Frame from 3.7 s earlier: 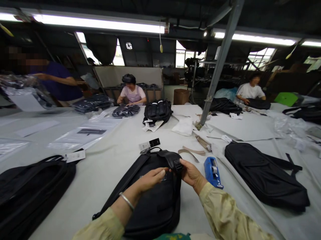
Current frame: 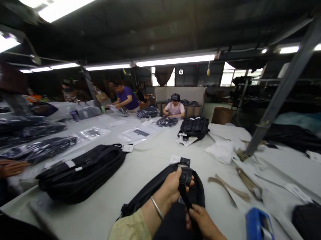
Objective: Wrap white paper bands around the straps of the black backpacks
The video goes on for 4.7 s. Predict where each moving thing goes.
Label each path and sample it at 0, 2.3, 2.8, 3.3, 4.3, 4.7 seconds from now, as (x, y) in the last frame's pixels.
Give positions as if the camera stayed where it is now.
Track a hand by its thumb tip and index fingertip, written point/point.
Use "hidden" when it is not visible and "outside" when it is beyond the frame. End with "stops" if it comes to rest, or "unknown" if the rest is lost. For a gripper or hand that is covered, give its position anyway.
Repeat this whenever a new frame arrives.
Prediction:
black backpack: (171, 210) hidden (176, 200) (175, 202) (173, 206) (171, 205)
paper band: hidden (218, 180) (219, 182) (218, 186) (176, 209) (195, 212)
right hand: (190, 208)/(185, 212) (231, 179)/(229, 178) (214, 190)/(216, 190) (218, 188)/(218, 188) (190, 215)/(194, 219) (197, 208)/(197, 205)

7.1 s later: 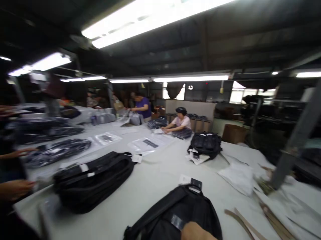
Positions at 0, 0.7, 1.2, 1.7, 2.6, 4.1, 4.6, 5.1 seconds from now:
paper band: hidden hidden (197, 238) (203, 239) (203, 239) outside outside outside

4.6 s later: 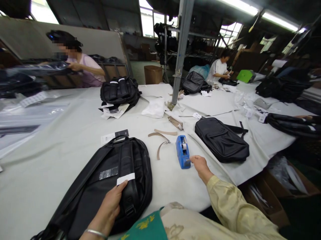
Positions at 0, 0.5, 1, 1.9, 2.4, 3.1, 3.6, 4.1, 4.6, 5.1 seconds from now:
black backpack: (111, 185) (110, 187) (109, 186) (108, 187) (108, 185) (104, 189) (113, 185) (117, 179) (118, 175) (120, 173)
paper band: (126, 179) (122, 181) (110, 184) (108, 179) (109, 177) (102, 178) (94, 193) stops
piece of clear tape: (190, 159) (187, 167) (128, 178) (130, 176) hidden hidden hidden hidden hidden hidden
left hand: (129, 183)/(129, 181) (129, 182)/(129, 181) (128, 181)/(130, 183) (126, 180)/(130, 180) (130, 179)/(132, 178) (122, 193)/(126, 196) (87, 228)/(103, 208) (116, 223)/(118, 199) (122, 205)/(125, 199) (129, 195)/(131, 193)
right hand: (190, 159)/(189, 160) (187, 171)/(188, 172) (129, 178)/(131, 180) (129, 175)/(137, 177) (127, 175)/(137, 176) (134, 168)/(137, 173) (137, 217)/(134, 201) (141, 191)/(131, 188) (141, 191)/(136, 188) (145, 186)/(144, 181)

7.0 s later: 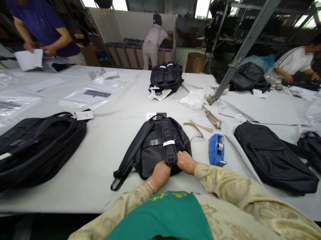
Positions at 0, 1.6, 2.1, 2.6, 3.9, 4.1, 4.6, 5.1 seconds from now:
black backpack: (161, 145) (154, 169) (152, 159) (157, 155) (157, 151) stops
left hand: (168, 169)/(171, 167) (141, 205)/(149, 193) unknown
right hand: (178, 162)/(178, 162) (182, 194)/(179, 196) (193, 163)/(187, 164) (164, 130)/(162, 127) (171, 127)/(170, 129) (172, 125)/(173, 126) (169, 125)/(169, 128) (167, 123)/(166, 126)

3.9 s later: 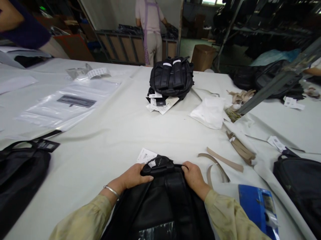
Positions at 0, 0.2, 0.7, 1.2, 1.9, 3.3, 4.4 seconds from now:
black backpack: (160, 210) (160, 211) (161, 212) (161, 213) (161, 213) (164, 228) outside
left hand: (151, 178)/(151, 175) (150, 177)/(152, 169) (151, 176)/(152, 172) (155, 175)/(158, 171) (154, 170)/(148, 170) outside outside
right hand: (184, 168)/(182, 170) (185, 163)/(186, 164) (179, 163)/(179, 169) (177, 162)/(176, 165) (176, 166)/(180, 168) (208, 231)/(198, 213) outside

